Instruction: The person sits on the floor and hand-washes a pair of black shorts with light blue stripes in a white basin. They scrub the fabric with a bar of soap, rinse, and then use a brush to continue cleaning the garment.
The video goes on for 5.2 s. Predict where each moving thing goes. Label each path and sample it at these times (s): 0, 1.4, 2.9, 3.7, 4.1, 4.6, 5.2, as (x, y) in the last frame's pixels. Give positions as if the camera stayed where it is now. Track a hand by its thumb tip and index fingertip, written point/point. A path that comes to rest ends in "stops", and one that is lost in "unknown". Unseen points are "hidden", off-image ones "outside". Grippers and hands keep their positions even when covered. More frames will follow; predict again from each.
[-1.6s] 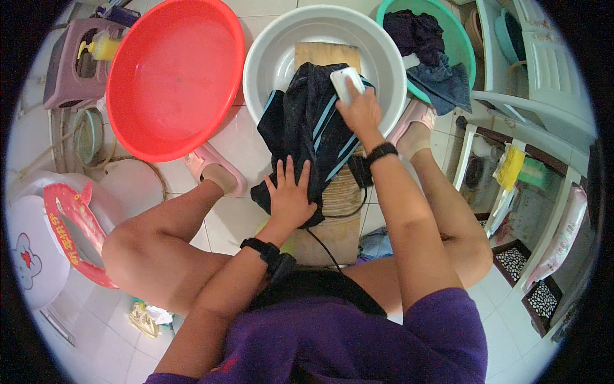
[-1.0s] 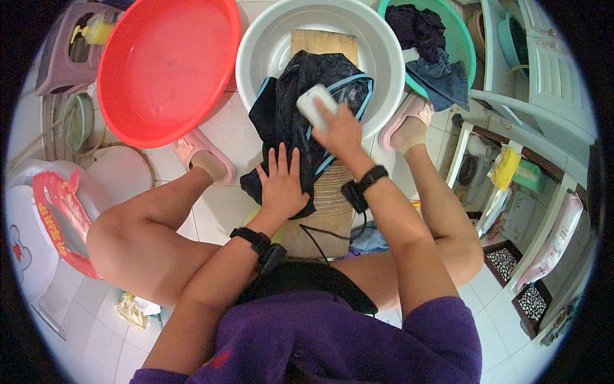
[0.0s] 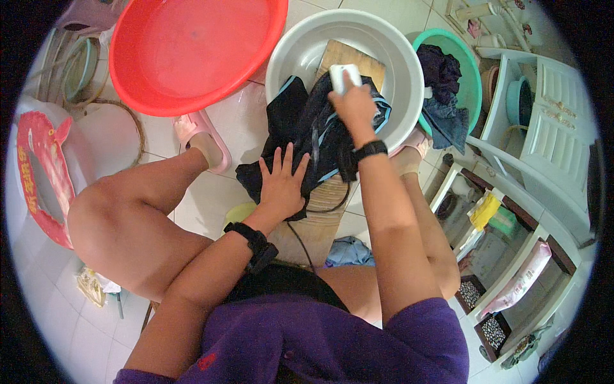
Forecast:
white scrub brush: (345, 83) (315, 130) (333, 151) (373, 144) (372, 110) (397, 158) (381, 149)
black shorts with light blue stripes: (307, 136) (316, 130) (312, 142) (317, 143) (313, 151) (321, 142) (314, 124)
left hand: (299, 196)/(305, 155) (297, 198)/(303, 155) (296, 206)/(311, 164) (301, 203)/(307, 158) (295, 162)/(290, 136) (308, 175)/(314, 151) (280, 157)/(279, 136)
right hand: (329, 98)/(344, 75) (312, 152)/(319, 120) (323, 170)/(339, 145) (365, 145)/(375, 135) (372, 107)/(365, 102) (405, 152)/(396, 143) (383, 142)/(374, 140)

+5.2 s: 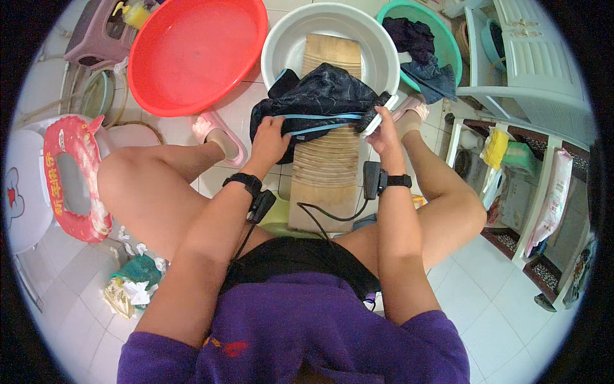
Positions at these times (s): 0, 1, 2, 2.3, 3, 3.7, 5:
white scrub brush: (377, 114) (400, 101) (336, 81) (327, 129) (336, 123) (358, 77) (361, 162)
left hand: (288, 138)/(284, 121) (308, 166)/(315, 159) (325, 178)/(310, 131) (325, 178)/(310, 131) (326, 177)/(311, 130) (325, 176)/(313, 131) (304, 150)/(291, 119)
right hand: (376, 106)/(370, 109) (395, 92)/(388, 96) (327, 96)/(339, 75) (322, 149)/(328, 121) (326, 140)/(340, 114) (343, 89)/(361, 75) (361, 171)/(357, 147)

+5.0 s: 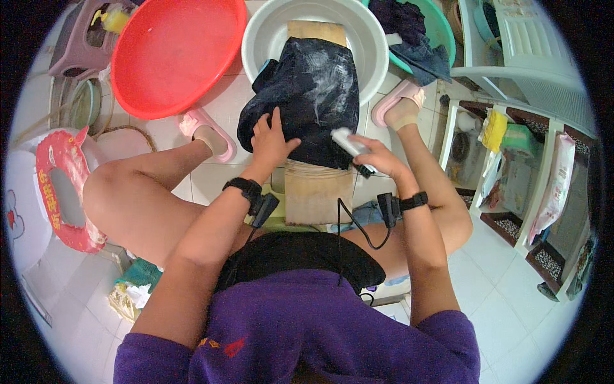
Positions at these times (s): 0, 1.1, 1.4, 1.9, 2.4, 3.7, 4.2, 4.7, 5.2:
white scrub brush: (353, 150) (314, 69) (310, 137) (289, 139) (374, 115) (366, 102) (328, 70) (333, 139) (353, 70)
black shorts with light blue stripes: (307, 101) (302, 106) (305, 98) (306, 98) (309, 102) (309, 126) stops
left hand: (294, 141)/(277, 110) (308, 157)/(271, 124) (308, 162)/(270, 122) (299, 168)/(272, 123) (303, 154)/(300, 118) (305, 164)/(290, 148) (320, 176)/(314, 129) (321, 175)/(315, 130) (318, 167)/(318, 126)
right hand: (353, 159)/(348, 135) (308, 92)/(314, 68) (321, 161)/(306, 132) (302, 162)/(284, 140) (364, 133)/(372, 108) (356, 117)/(372, 95) (321, 90)/(329, 68) (328, 159)/(332, 127) (335, 75)/(351, 59)

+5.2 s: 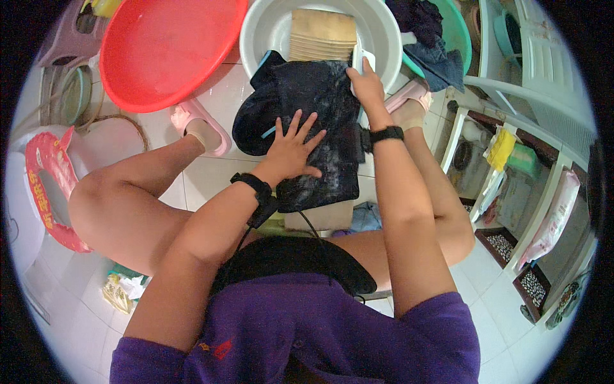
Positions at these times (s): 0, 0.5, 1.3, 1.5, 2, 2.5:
white scrub brush: (362, 67) (320, 54) (332, 76) (367, 72) (372, 80) (337, 71)
left hand: (317, 169)/(320, 126) (306, 157)/(301, 117) (306, 158)/(301, 115) stops
right hand: (342, 72)/(361, 56) (307, 70)/(317, 51) (318, 95)/(331, 72) (347, 85)/(367, 68) (347, 91)/(369, 76) (323, 91)/(337, 68)

